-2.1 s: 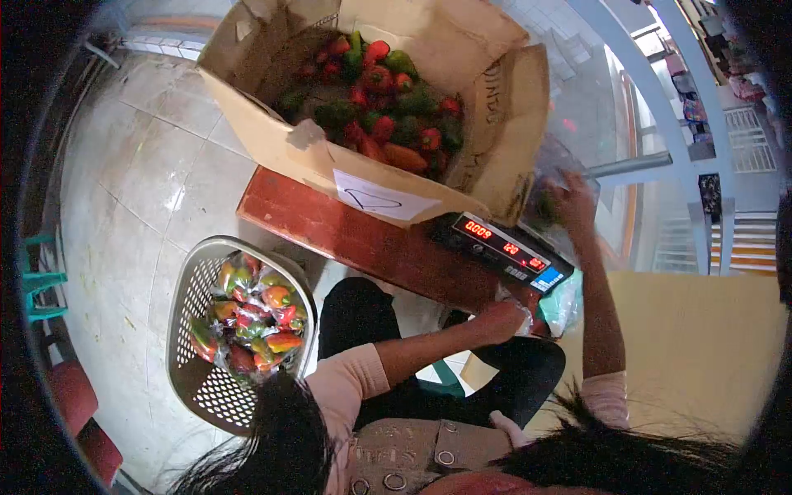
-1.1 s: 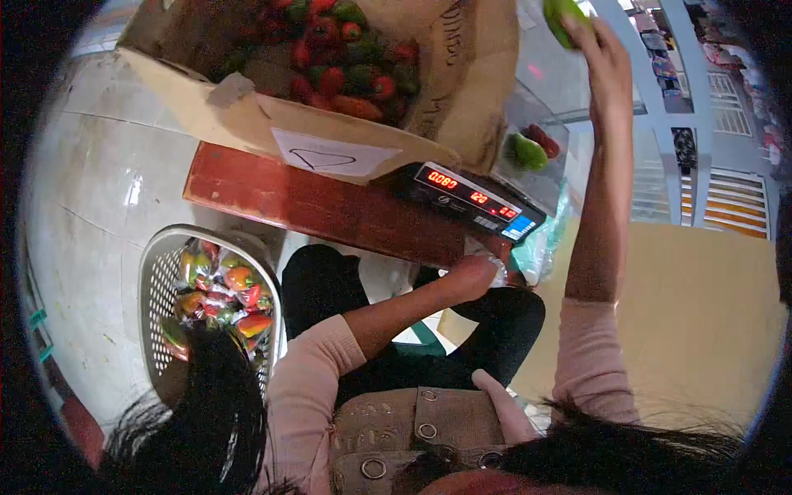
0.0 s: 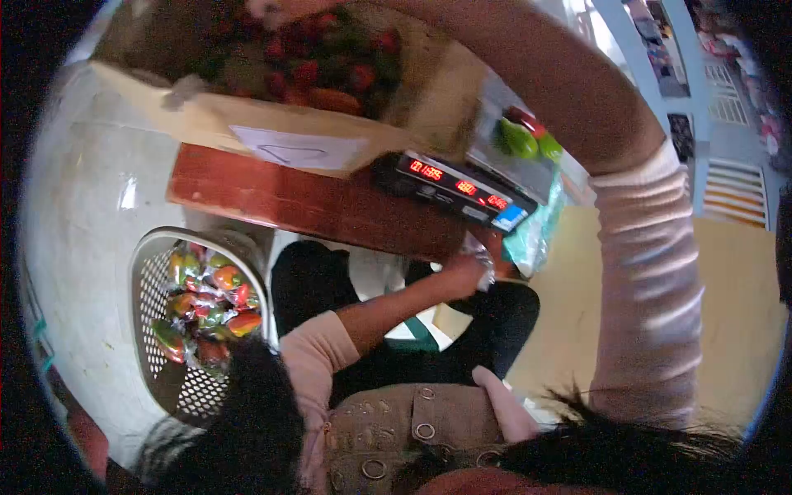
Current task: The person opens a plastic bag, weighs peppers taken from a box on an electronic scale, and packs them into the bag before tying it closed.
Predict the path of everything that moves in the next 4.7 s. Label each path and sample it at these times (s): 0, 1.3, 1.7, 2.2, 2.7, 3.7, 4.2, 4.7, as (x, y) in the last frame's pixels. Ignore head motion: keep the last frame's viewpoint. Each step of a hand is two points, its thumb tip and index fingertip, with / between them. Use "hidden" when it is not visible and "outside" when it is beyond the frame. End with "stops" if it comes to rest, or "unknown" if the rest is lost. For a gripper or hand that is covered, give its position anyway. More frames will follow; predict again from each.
clear plastic bag: hidden (471, 250) (470, 247) (473, 251) (472, 253) (477, 266) stops
small bright red pepper: hidden hidden hidden hidden hidden (557, 137) (492, 103) (493, 109)
long green pepper: hidden hidden outside hidden hidden (562, 175) (558, 138) hidden

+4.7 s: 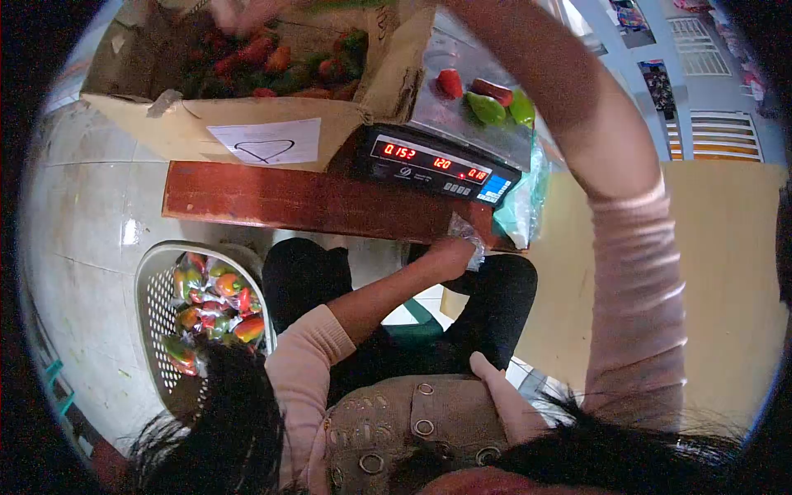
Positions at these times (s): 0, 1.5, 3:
long green pepper: hidden (525, 192) (551, 114)
small olive green pepper: hidden (529, 152) (513, 134)
right hand: (245, 51)/(249, 50) (530, 155)/(529, 140) (587, 111)/(552, 82)

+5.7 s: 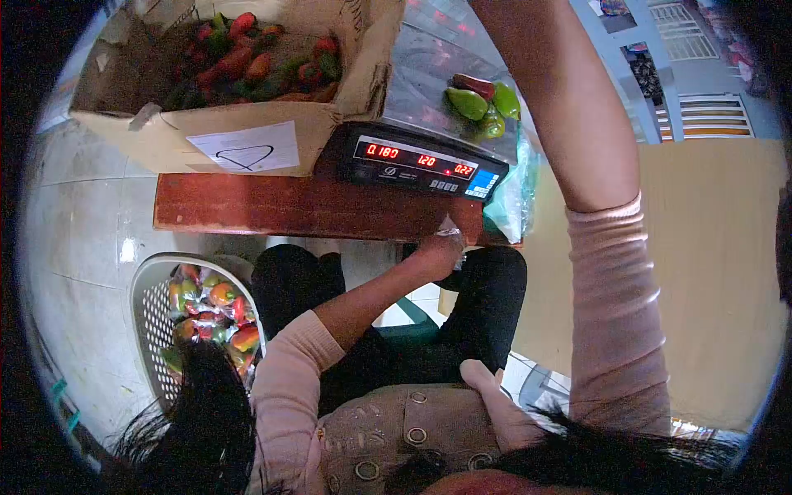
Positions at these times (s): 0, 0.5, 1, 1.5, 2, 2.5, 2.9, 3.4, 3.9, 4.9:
clear plastic bag: hidden (452, 254) (451, 241) (453, 248) (449, 248) (455, 224) (415, 245) (388, 332) (423, 344) (410, 313)
light green pepper: (505, 100) (505, 100) (505, 100) (504, 93) (489, 115) (523, 194) (418, 246) (363, 325) (372, 316) (387, 299)
long green pepper: hidden (220, 14) (224, 85) (224, 85) (224, 85) hidden hidden hidden hidden hidden
small olive green pepper: (490, 125) (490, 125) (490, 125) (490, 125) (485, 129) (520, 203) hidden hidden hidden hidden

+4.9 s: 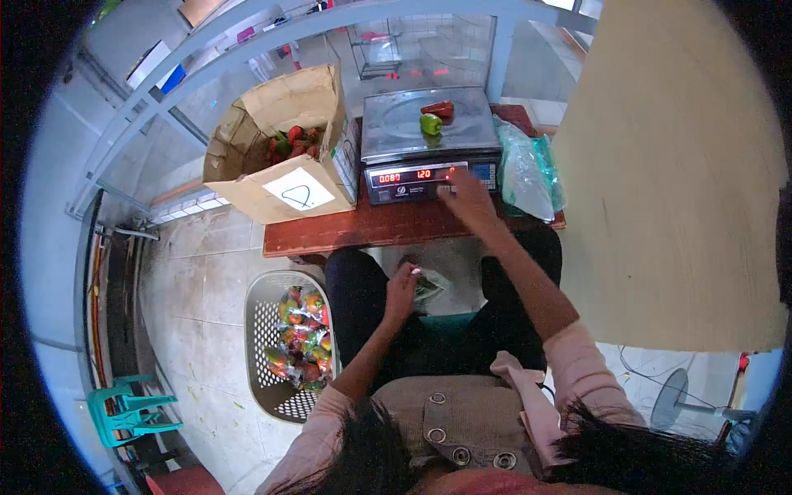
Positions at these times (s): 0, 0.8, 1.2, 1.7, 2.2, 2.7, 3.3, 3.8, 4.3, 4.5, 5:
clear plastic bag: (427, 286) (424, 275) (422, 279) (421, 282) (417, 272) (414, 256) (407, 227) (440, 268) (429, 237) (412, 228) (400, 266)
plump green pepper: (429, 124) (431, 131) (437, 281) (426, 283) (420, 280) (408, 276) (394, 250) (427, 294) (414, 266) (398, 255) (386, 293)
dark red pepper: (438, 110) hidden hidden hidden hidden (428, 256) (416, 224) (419, 227) (422, 230) (409, 225) (409, 267)
light green pepper: (423, 287) (422, 278) hidden hidden hidden hidden hidden (473, 273) (455, 236) (438, 226) (443, 271)
small olive green pepper: hidden hidden hidden hidden hidden hidden hidden (465, 298) (433, 286) (418, 278) hidden
left hand: (416, 273)/(415, 276) (405, 262)/(409, 266) (411, 263)/(417, 266) (409, 274)/(411, 272) (417, 282)/(415, 277) (372, 224)/(378, 221) (397, 192)/(402, 194) (453, 246)/(458, 240) (399, 196)/(404, 214) (379, 199)/(393, 207) (404, 256)/(407, 256)
right hand: (440, 192)/(442, 176) (425, 149)/(429, 125) (437, 300)/(420, 267) (422, 290)/(412, 279) (408, 283)/(404, 266) (426, 243)/(422, 219) (406, 202)/(402, 186) (360, 203)/(350, 191) (385, 133)/(384, 121) (417, 134)/(412, 102) (440, 229)/(437, 220)

